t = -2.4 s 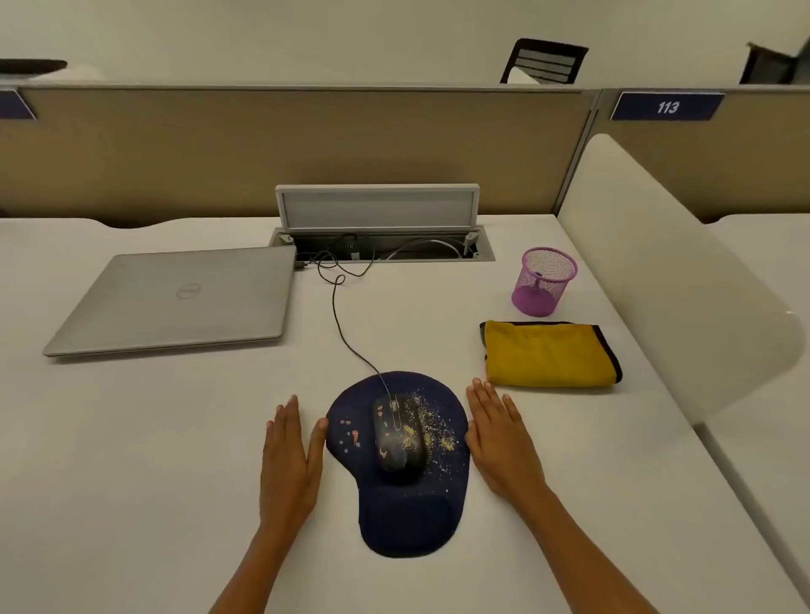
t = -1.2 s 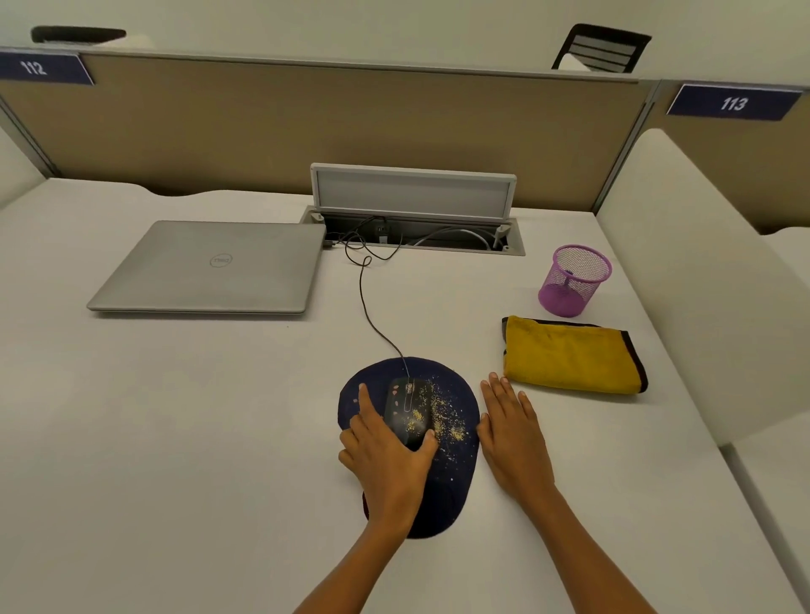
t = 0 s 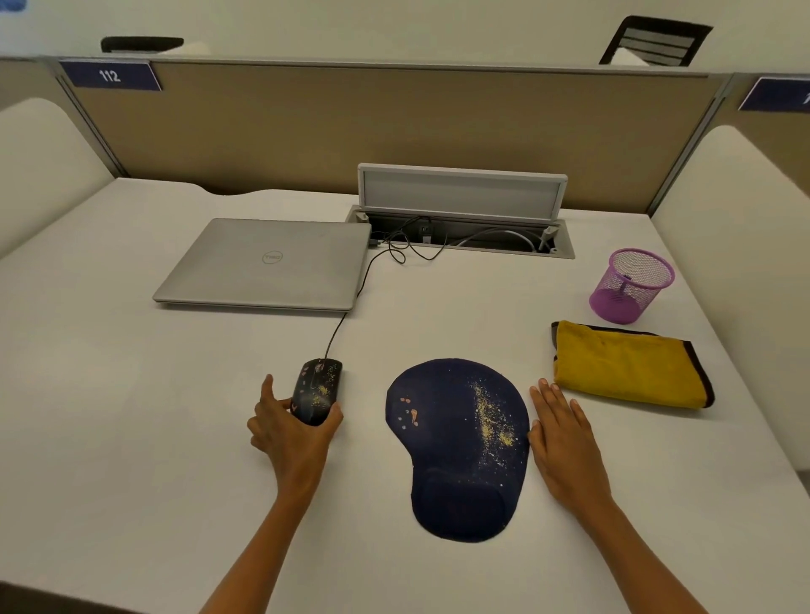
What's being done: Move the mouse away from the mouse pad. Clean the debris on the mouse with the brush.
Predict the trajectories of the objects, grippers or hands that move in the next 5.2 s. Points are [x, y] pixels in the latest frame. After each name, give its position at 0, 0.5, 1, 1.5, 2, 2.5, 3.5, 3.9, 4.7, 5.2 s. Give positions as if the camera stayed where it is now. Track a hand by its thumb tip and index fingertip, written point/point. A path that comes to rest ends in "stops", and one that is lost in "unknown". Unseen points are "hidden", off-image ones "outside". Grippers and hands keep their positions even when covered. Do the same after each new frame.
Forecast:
small blue-handled brush: [623, 287] [623, 287] [623, 287] [623, 287] hidden hidden [462, 288] [396, 318] [379, 345] [378, 353]
left hand: [337, 406]/[270, 377] [347, 409]/[281, 380] [405, 441]/[369, 397] [467, 503]/[450, 437] [488, 500]/[467, 446] [493, 509]/[471, 425] [358, 425]/[299, 392] [345, 424]/[301, 410] stops
right hand: [533, 419]/[536, 386] [532, 421]/[536, 386] [531, 419]/[535, 384] [534, 408]/[532, 389] [599, 300]/[606, 283] [626, 279]/[635, 272] [459, 281]/[454, 281] [393, 312]/[384, 317] [372, 337]/[368, 337] [374, 343]/[364, 347]

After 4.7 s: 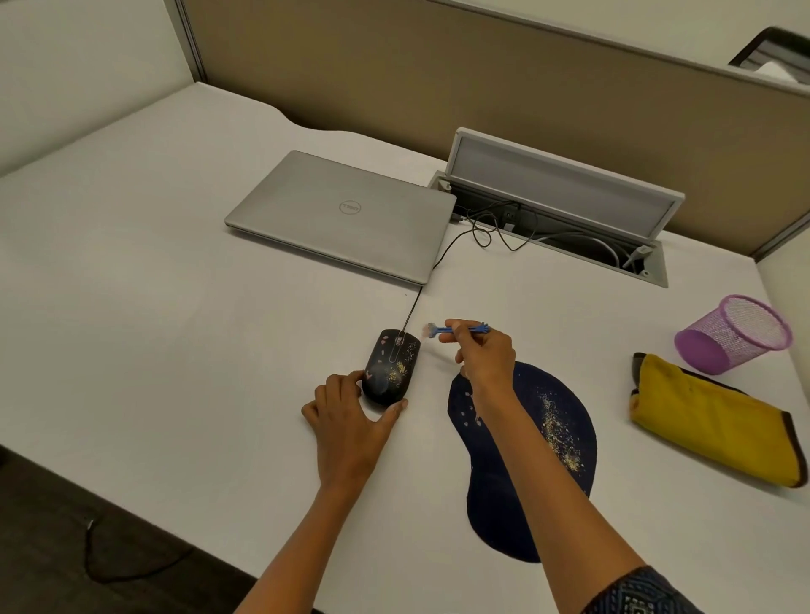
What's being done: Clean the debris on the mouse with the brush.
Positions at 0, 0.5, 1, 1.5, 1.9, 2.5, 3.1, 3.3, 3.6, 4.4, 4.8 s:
small blue-handled brush: [456, 330] [453, 338] [445, 341] [442, 342] [447, 346] [455, 351] [452, 354] [437, 350] [437, 349] [449, 356] [441, 365]
right hand: [455, 321]/[447, 319] [456, 329]/[442, 329] [451, 332]/[438, 331] [447, 334]/[435, 332] [451, 336]/[439, 336] [455, 341]/[442, 341] [454, 341]/[440, 344] [444, 339]/[429, 343] [443, 341]/[431, 345] [448, 344]/[436, 349] [445, 348]/[434, 360]

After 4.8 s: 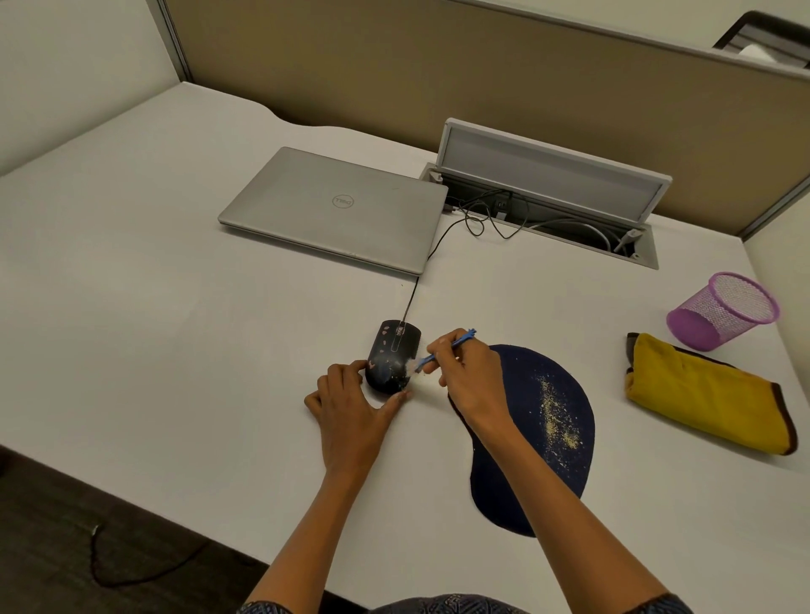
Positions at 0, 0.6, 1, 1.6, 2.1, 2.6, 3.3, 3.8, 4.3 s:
small blue-handled brush: [440, 351] [437, 356] [426, 361] [431, 366] [458, 344] [436, 343] [430, 333] [433, 338] [423, 359]
right hand: [444, 334]/[433, 347] [435, 339]/[428, 355] [427, 347]/[419, 363] [429, 351]/[426, 366] [448, 336]/[444, 343] [436, 340]/[427, 335] [431, 330]/[424, 314] [439, 335]/[432, 322] [420, 356]/[409, 349]

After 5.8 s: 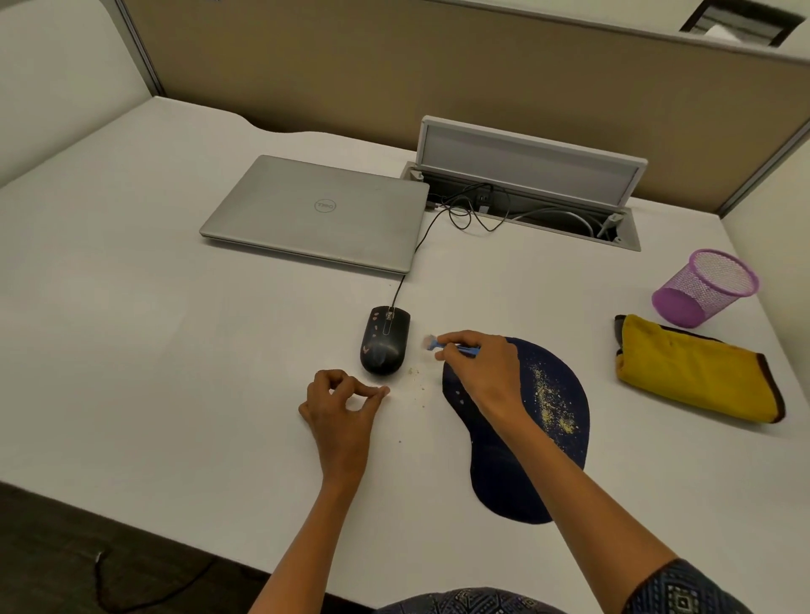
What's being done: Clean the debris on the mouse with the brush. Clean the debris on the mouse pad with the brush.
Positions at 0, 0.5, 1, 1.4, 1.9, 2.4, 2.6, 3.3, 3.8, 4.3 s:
small blue-handled brush: [452, 347] [428, 333] [425, 318] [483, 299] [556, 348] [555, 347] [543, 338] [574, 338] [550, 356] [589, 358]
left hand: [383, 388]/[372, 389] [401, 372]/[342, 356] [391, 370]/[354, 360] [372, 363]/[346, 360] [528, 467]/[506, 426] [535, 490]/[511, 435] [535, 486]/[510, 436] [534, 484]/[511, 435] [528, 484]/[507, 437] [526, 484]/[509, 439]
right hand: [439, 343]/[432, 336] [421, 330]/[416, 325] [425, 312]/[421, 305] [488, 300]/[486, 296] [562, 341]/[546, 344] [565, 334]/[552, 336] [544, 332]/[533, 333] [576, 333]/[566, 330] [560, 350]/[548, 352] [593, 351]/[582, 350]

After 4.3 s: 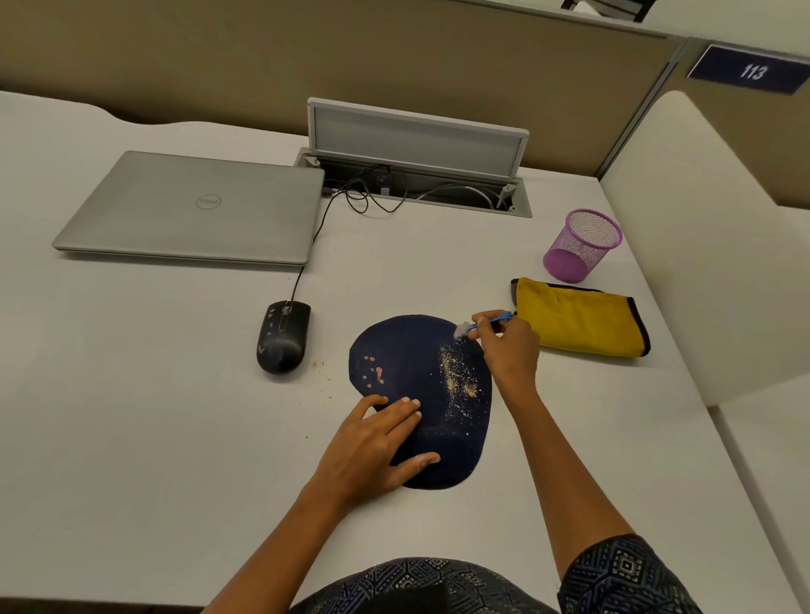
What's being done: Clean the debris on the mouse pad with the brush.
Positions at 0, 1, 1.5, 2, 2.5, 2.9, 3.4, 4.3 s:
small blue-handled brush: [483, 323] [486, 329] [497, 324] [467, 353] [502, 348] [502, 344] [466, 363] [477, 343]
right hand: [485, 316]/[478, 317] [488, 322]/[481, 323] [488, 320]/[482, 324] [466, 345]/[458, 345] [495, 346]/[494, 348] [491, 344]/[486, 340] [464, 357]/[457, 355] [468, 341]/[460, 339]

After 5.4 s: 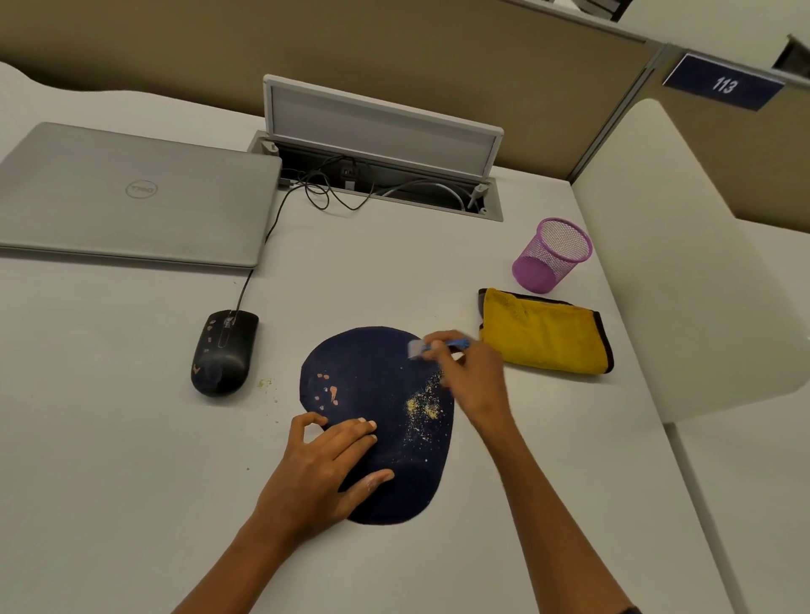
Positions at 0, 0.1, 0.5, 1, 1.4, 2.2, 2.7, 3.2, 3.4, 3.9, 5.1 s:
small blue-handled brush: [439, 347] [419, 361] [437, 361] [481, 355] [473, 358] [463, 367] [452, 378] [475, 379] [449, 375] [467, 373] [484, 396]
right hand: [435, 339]/[424, 340] [423, 353]/[412, 354] [444, 353]/[440, 352] [476, 347]/[478, 347] [472, 347]/[469, 349] [462, 358]/[453, 361] [458, 368]/[449, 376] [476, 361]/[470, 374] [447, 366]/[438, 370] [470, 359]/[466, 368] [477, 385]/[471, 392]

